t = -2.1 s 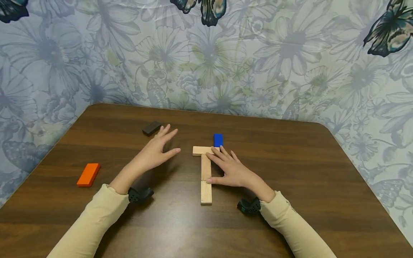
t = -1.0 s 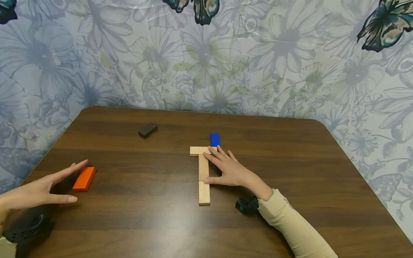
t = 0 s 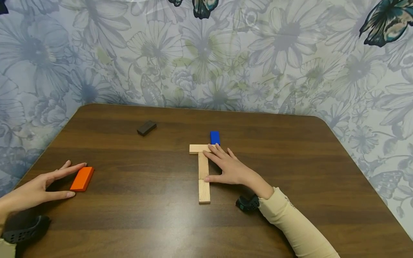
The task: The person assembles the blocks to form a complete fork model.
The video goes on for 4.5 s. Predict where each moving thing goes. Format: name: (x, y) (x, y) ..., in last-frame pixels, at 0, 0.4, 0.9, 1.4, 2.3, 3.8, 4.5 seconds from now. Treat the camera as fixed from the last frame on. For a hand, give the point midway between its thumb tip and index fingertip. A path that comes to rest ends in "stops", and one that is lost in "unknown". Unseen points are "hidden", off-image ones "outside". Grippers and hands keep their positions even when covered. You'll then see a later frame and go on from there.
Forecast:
orange block: (83, 179) (83, 179) (81, 175) (79, 166) (132, 150) (196, 132) (202, 135)
left hand: (75, 177) (75, 176) (72, 172) (70, 165) (123, 150) (189, 130) (194, 133)

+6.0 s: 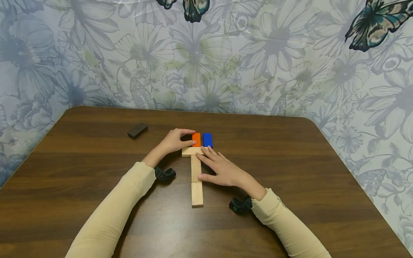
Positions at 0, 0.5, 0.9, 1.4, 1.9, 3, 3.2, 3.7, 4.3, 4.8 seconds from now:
dark brown block: (137, 130) (137, 130) (137, 130) (137, 130) (137, 130) (137, 130) (137, 132) (137, 132) (148, 133) (163, 133)
left hand: (190, 137) (190, 138) (189, 137) (169, 122) (133, 120) (131, 132) (130, 132) (129, 130) (138, 124) (156, 124)

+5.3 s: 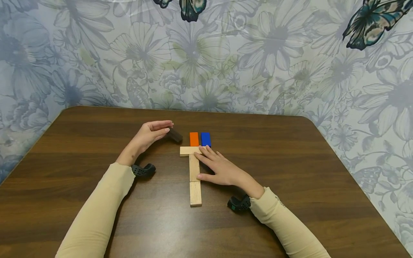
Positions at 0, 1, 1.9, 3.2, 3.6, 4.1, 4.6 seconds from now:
dark brown block: (174, 135) (180, 141) stops
left hand: (165, 126) (170, 129) (174, 135) (177, 135) (176, 134) (173, 128) (158, 124)

